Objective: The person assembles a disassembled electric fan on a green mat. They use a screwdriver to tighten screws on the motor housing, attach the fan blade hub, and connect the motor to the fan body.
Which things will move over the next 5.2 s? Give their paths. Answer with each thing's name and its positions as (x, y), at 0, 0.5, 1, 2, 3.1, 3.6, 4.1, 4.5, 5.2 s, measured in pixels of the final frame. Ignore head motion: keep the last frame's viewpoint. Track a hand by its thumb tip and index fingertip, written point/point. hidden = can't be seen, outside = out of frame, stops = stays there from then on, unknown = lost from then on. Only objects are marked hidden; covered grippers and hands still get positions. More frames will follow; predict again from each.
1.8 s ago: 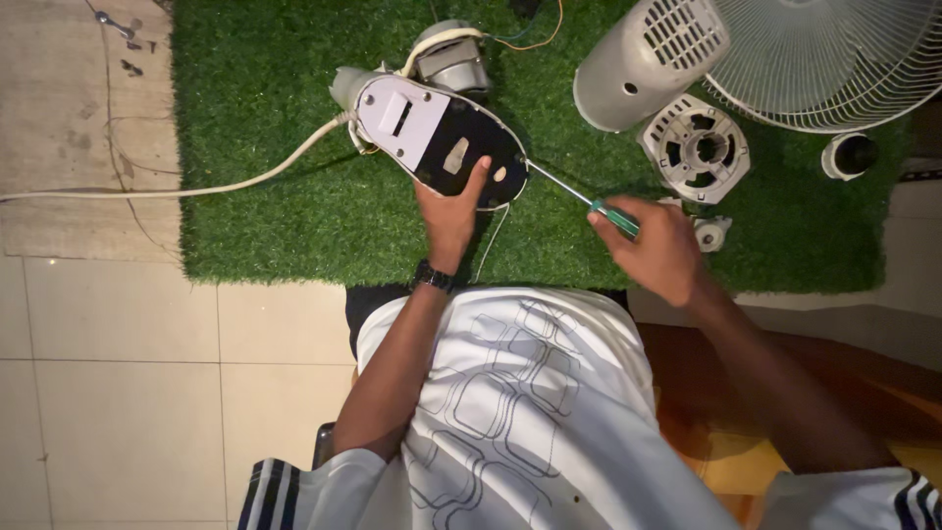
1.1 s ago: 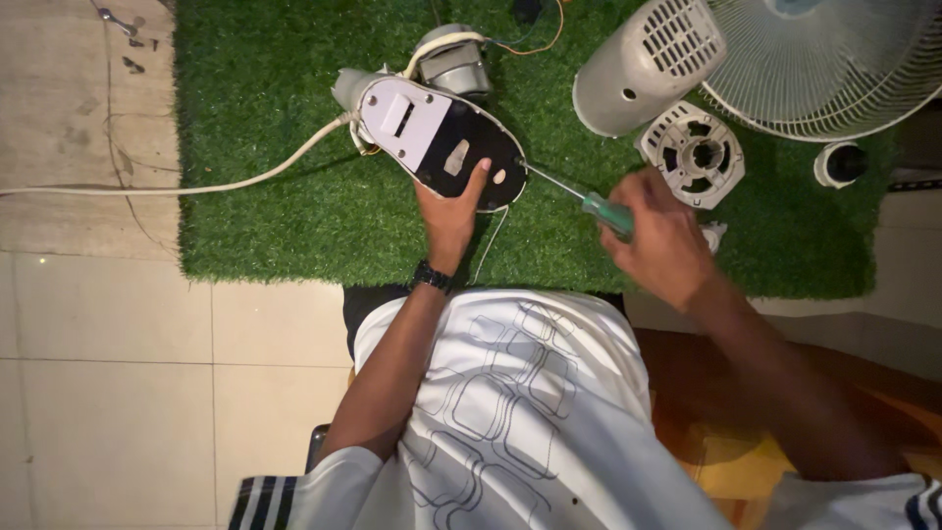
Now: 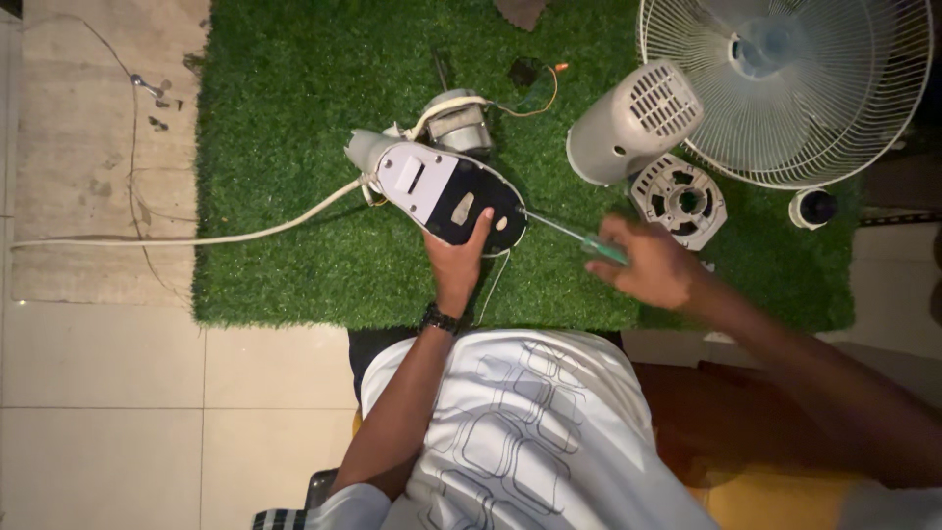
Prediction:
green-handled screwdriver: (583, 240) (583, 222) (585, 223) (576, 227) (582, 213) (581, 216) (581, 219) (574, 217) (560, 202)
left hand: (490, 213)/(460, 195) (489, 211)/(457, 194) (492, 212)/(459, 196) (489, 212)/(453, 198) (488, 210)/(459, 193) (484, 213)/(462, 199) (486, 210)/(459, 192) (490, 202)/(461, 186) (455, 216)/(446, 199)
right hand: (585, 263)/(599, 250) (608, 245)/(606, 221) (594, 244)/(611, 221) (593, 224)/(599, 253) (593, 231)/(605, 203) (592, 240)/(602, 204) (588, 239)/(600, 217) (584, 221)/(592, 250) (558, 243)/(571, 202)

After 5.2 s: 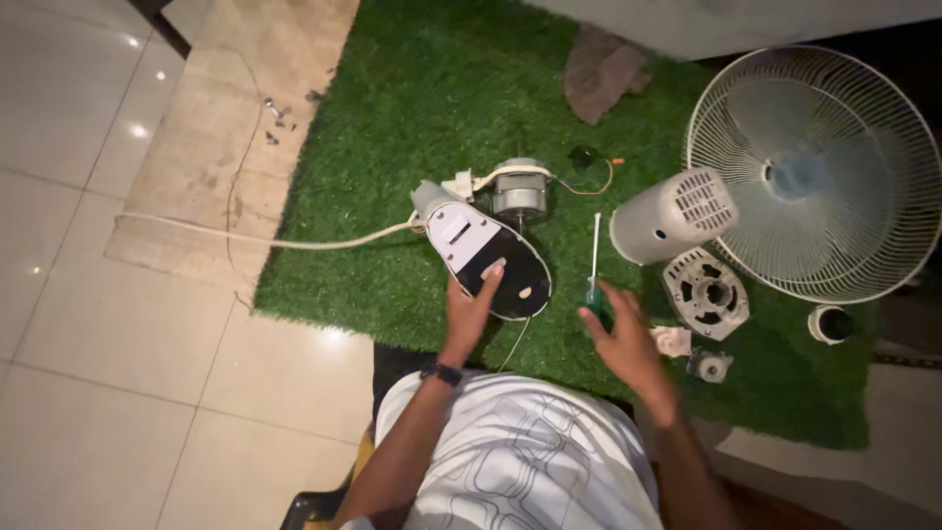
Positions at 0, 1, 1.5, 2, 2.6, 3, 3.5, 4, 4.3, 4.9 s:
white fan body with black base plate: (478, 256) (564, 310) (577, 325) (627, 338) (639, 346) (639, 347) (638, 350) (640, 343) stops
fan motor with white pivot mount: (518, 191) (518, 191) (522, 205) (540, 200) (540, 193) (540, 201) (533, 197) (515, 203) (493, 216) (500, 232)
left hand: (498, 271)/(491, 256) (455, 285)/(460, 268) (467, 243)/(497, 205) (523, 231)/(519, 186) (541, 188)/(548, 195) (543, 205)/(542, 222) (537, 202)/(536, 217) (497, 204)/(514, 216) (476, 228)/(488, 231) (516, 261)/(480, 248)
right hand: (583, 315)/(600, 282) (552, 358)/(608, 306) (565, 377)/(627, 327) (611, 387)/(679, 347) (619, 393)/(683, 349) (614, 393)/(680, 348) (620, 397)/(684, 352) (621, 396)/(680, 348) (617, 392)/(677, 347) (616, 386)/(679, 345)

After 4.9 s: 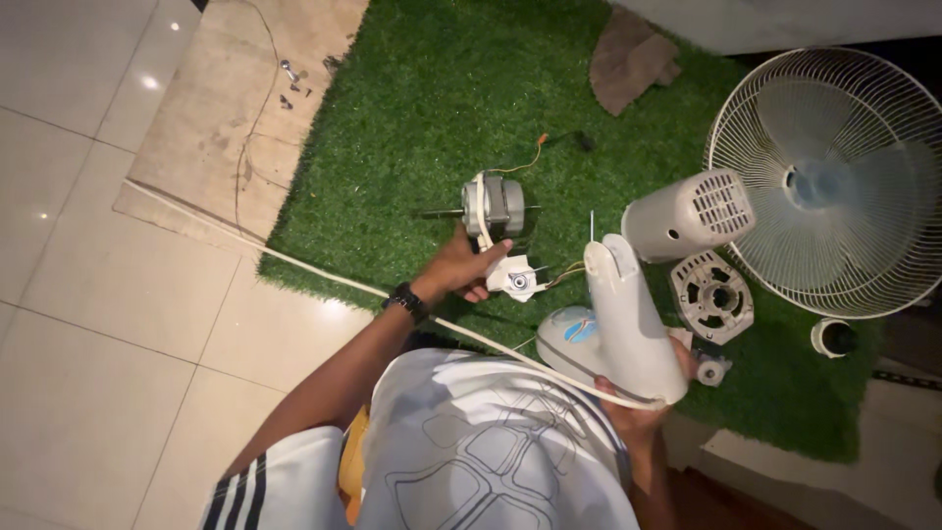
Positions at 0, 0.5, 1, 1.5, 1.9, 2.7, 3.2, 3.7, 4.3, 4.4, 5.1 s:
white fan body with black base plate: (618, 333) (609, 308) (504, 298) (378, 305) (361, 310) (417, 250) (423, 227) (432, 221) stops
fan motor with white pivot mount: (495, 213) (493, 203) (493, 203) (493, 203) (491, 195) (561, 186) (543, 198) (552, 242) stops
left hand: (507, 244)/(473, 228) (498, 305)/(488, 264) (484, 371)/(423, 337) (406, 338)/(373, 296) (386, 340)/(355, 306) (408, 286)/(391, 236) (437, 238)/(400, 223) (439, 236)/(409, 216) (442, 236)/(414, 219) stops
right hand: (596, 377)/(662, 341) (586, 357)/(649, 320) (468, 330)/(537, 257) (497, 230)/(499, 204) (491, 231)/(499, 158) (540, 203)/(587, 182) (519, 212)/(572, 160) (526, 270)/(584, 222) (533, 269)/(591, 222) stops

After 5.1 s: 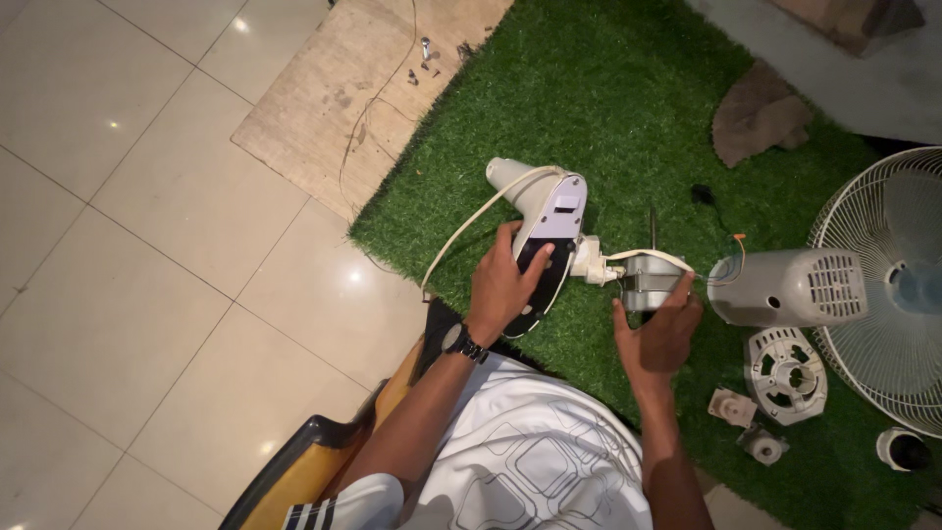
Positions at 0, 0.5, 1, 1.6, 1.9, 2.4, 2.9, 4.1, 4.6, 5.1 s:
white fan body with black base plate: (545, 233) (544, 233) (543, 230) (536, 232) (535, 237) (530, 240) (522, 241) (546, 231) stops
green-handled screwdriver: (679, 333) (679, 333) (679, 333) (679, 333) (679, 333) (679, 333) (679, 333) (713, 324) stops
fan motor with white pivot mount: (651, 283) (651, 286) (649, 286) (654, 285) (657, 282) (659, 285) (685, 282) stops
left hand: (549, 247)/(523, 226) (548, 248)/(521, 226) (549, 253)/(520, 226) (538, 250)/(515, 226) (534, 251)/(517, 227) (525, 248)/(516, 227) (518, 244)/(511, 223) (551, 279)/(533, 269) (683, 305)/(688, 299) (745, 428)/(777, 404)
right hand: (618, 303)/(694, 275) (617, 304)/(696, 276) (614, 306)/(693, 275) (618, 303)/(697, 274) (620, 302)/(701, 272) (624, 312)/(702, 271) (695, 335)/(707, 306) (667, 368)/(685, 367) (786, 456)/(817, 468) (771, 461)/(792, 460)

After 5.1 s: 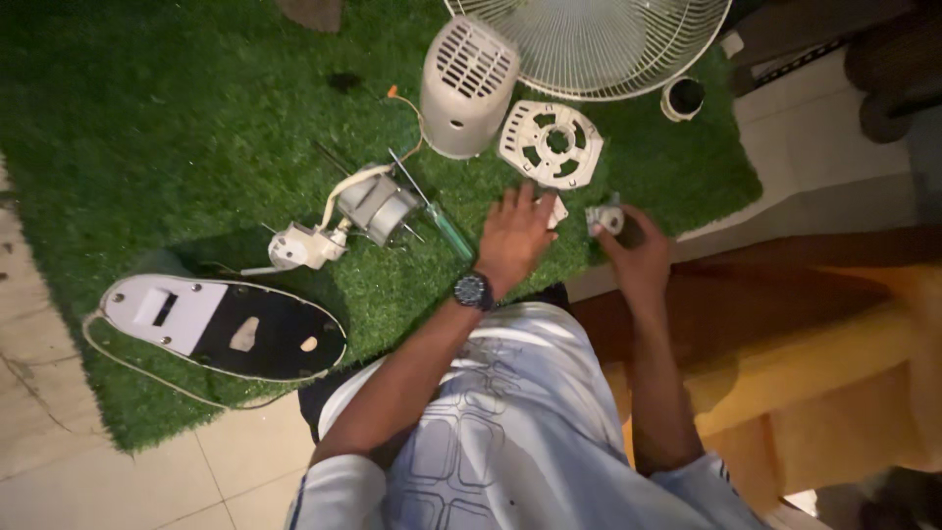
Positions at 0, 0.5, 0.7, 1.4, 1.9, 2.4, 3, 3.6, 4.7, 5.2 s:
cream plastic gearbox piece: (553, 211) (510, 186) (450, 133) (283, 169) (290, 175) (289, 176) (281, 185) (353, 196) (325, 186) (281, 213)
grey metal gear bracket: (605, 219) (616, 176) (617, 107) (419, 144) (392, 174) (394, 179) (403, 180) (407, 183) (377, 180) (474, 216)
left hand: (551, 236)/(550, 196) (526, 202)/(514, 168) (455, 157)/(444, 113) (192, 285)/(168, 159) (208, 269)/(189, 176) (206, 288)/(93, 138) (213, 296)/(110, 161) (316, 304)/(240, 188) (276, 286)/(237, 163) (243, 370)/(87, 249)
right hand: (597, 230)/(611, 210) (633, 198)/(630, 169) (634, 151)/(640, 97) (403, 273)/(439, 125) (392, 269)/(409, 154) (403, 268)/(418, 161) (418, 266)/(434, 159) (409, 271)/(432, 166) (375, 281)/(395, 207) (486, 273)/(479, 195)

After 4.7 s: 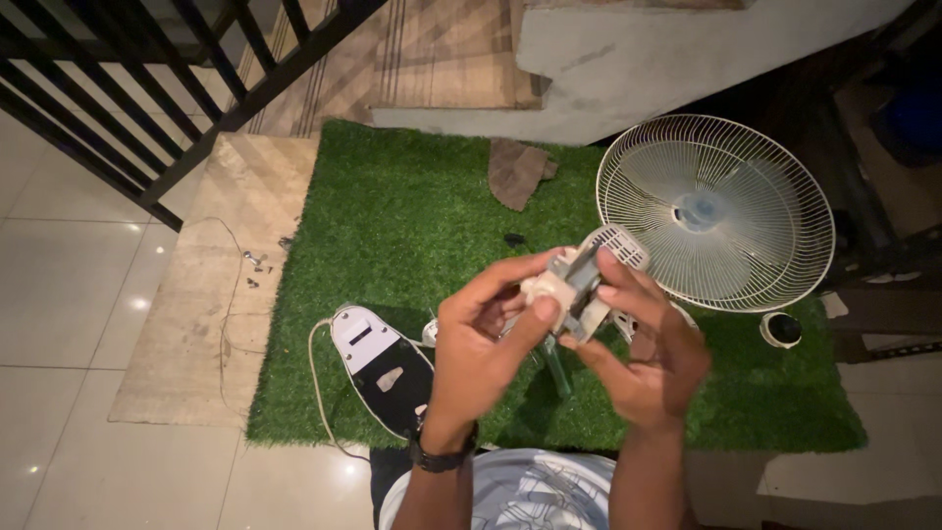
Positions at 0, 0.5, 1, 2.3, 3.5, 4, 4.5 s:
cream plastic gearbox piece: (549, 291) (535, 291) (563, 331) (628, 316) (608, 362) (617, 369) (617, 370)
grey metal gear bracket: (584, 293) (633, 327) (640, 297) (643, 295) (626, 337) (631, 345) (631, 348)
left hand: (551, 307)/(552, 257) (535, 330)/(517, 261) (570, 371)/(560, 330) (611, 354)/(647, 321) (611, 383)/(598, 325) (643, 392)/(602, 331) (641, 392)/(600, 337)
right hand: (570, 340)/(608, 296) (641, 349)/(648, 305) (723, 307)/(662, 263) (639, 353)/(647, 270) (617, 391)/(640, 305) (640, 390)/(644, 308) (634, 390)/(645, 314)

